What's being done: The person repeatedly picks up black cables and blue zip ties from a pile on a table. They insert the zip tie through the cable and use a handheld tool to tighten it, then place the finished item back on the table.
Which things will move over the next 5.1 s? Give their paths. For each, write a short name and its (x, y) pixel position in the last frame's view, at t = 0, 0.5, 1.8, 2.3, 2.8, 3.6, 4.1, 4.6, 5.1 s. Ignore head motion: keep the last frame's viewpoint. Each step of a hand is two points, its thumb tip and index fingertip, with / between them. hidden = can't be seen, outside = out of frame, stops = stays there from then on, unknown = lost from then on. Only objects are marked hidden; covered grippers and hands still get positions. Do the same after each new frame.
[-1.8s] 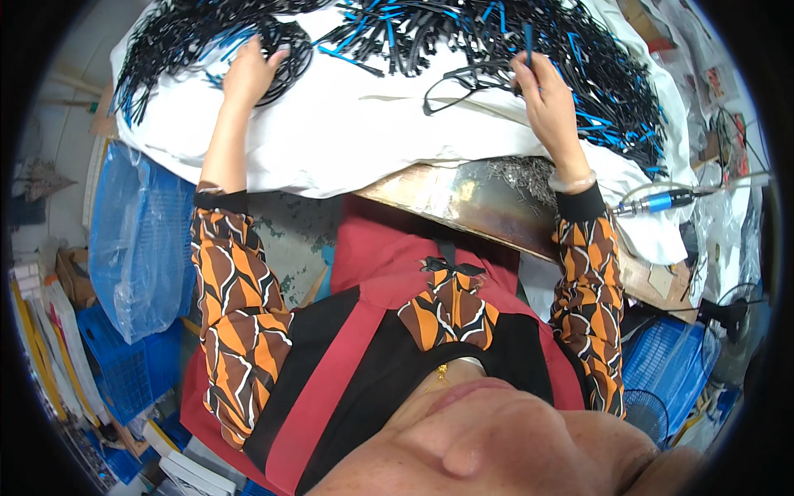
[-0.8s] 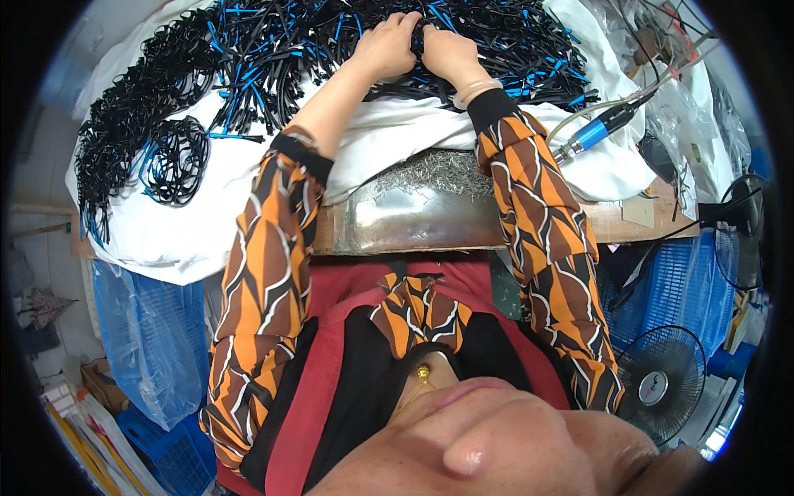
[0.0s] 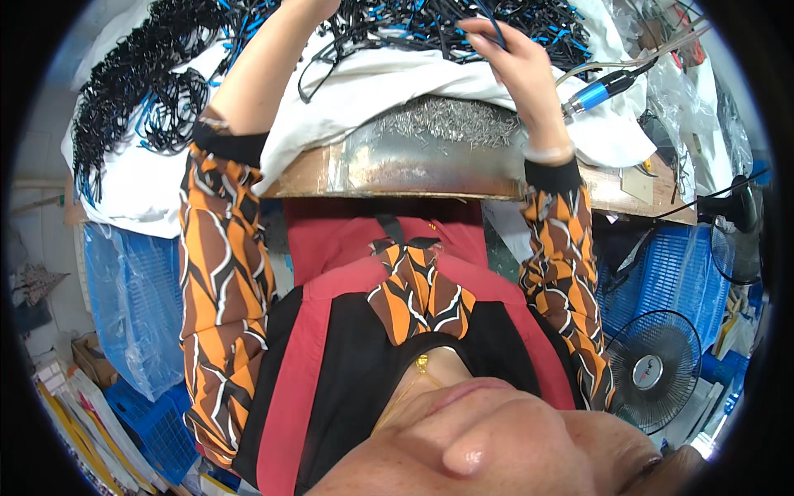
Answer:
black eyeglass frame: (325, 64) (350, 182) (364, 195) (395, 213) (397, 219) (353, 178) (400, 234) stops
blue and black electric screwdriver: (598, 93) (598, 93) (598, 93) (598, 93) (598, 93) (592, 95) (544, 115) (530, 141) (511, 140)
black and blue temple arm: hidden (407, 248) (389, 225) (434, 191) (427, 190) (448, 177) (316, 204) (312, 208) (310, 201)
black and blue temple arm: (494, 25) (444, 235) (484, 140) (463, 138) hidden hidden (415, 152) stops
left hand: outside (345, 166)/(332, 161) (328, 154)/(370, 148) (400, 172)/(435, 197) (389, 167)/(444, 187) (319, 118)/(350, 103) (430, 193)/(443, 210) (428, 187)/(444, 207) (426, 184)/(441, 205)
right hand: (471, 32)/(468, 29) (411, 269)/(410, 266) (450, 150)/(448, 147) (431, 144)/(439, 137) (440, 138)/(449, 129) (573, 92)/(587, 87) (525, 86)/(529, 81) (523, 129)/(528, 116) (496, 104)/(497, 97)

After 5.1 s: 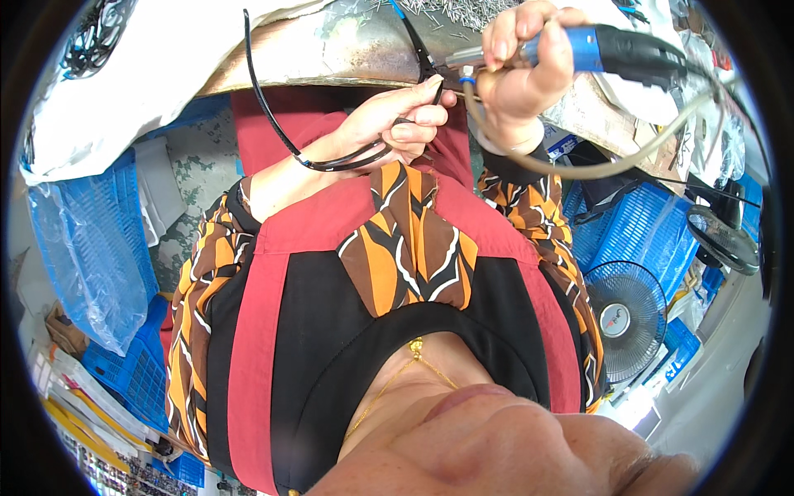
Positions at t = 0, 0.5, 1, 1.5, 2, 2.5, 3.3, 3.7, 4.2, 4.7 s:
black eyeglass frame: (387, 139) (379, 75) (379, 76) (379, 78) (318, 132) (198, 18) stops
black eyeglass frame: hidden hidden hidden hidden hidden hidden hidden hidden (352, 90) (388, 101)
blue and black electric screwdriver: (583, 50) (594, 19) (582, 11) (574, 8) (612, 37) (652, 40) stops
black and blue temple arm: (258, 93) (464, 183) (458, 193) (459, 189) hidden hidden outside stops
black and blue temple arm: (413, 35) (487, 105) (486, 102) (485, 105) (455, 50) outside stops
black and blue temple arm: hidden hidden hidden hidden hidden hidden hidden hidden (506, 12) (513, 30)
black and blue temple arm: hidden hidden hidden hidden hidden hidden hidden hidden (479, 28) (492, 41)
left hand: (431, 74)/(450, 105) (394, 63)/(398, 51) (395, 99)/(398, 86) (397, 105)/(398, 96) (350, 97)/(324, 74) outside unknown
right hand: outside outside outside outside (600, 17)/(597, 3) outside unknown

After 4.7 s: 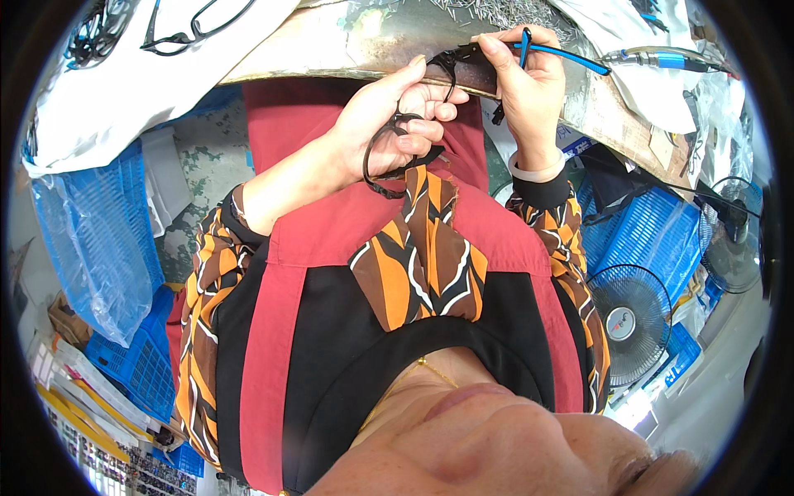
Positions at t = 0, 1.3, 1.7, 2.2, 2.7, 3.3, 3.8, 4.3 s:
black eyeglass frame: (402, 122) (345, 69) (356, 76) (395, 67) (413, 89) (381, 68) (396, 80) (377, 83)
black and blue temple arm: (546, 50) outside outside outside (492, 71) (465, 28) (490, 71) (477, 32)
black and blue temple arm: hidden hidden hidden (634, 15) (548, 34) hidden hidden hidden
left hand: (417, 54)/(462, 100) outside/(410, 19) outside/(429, 26) (374, 33)/(349, 2) (428, 115)/(396, 89) (412, 92)/(363, 73) (419, 99)/(380, 77) (413, 104)/(369, 80)

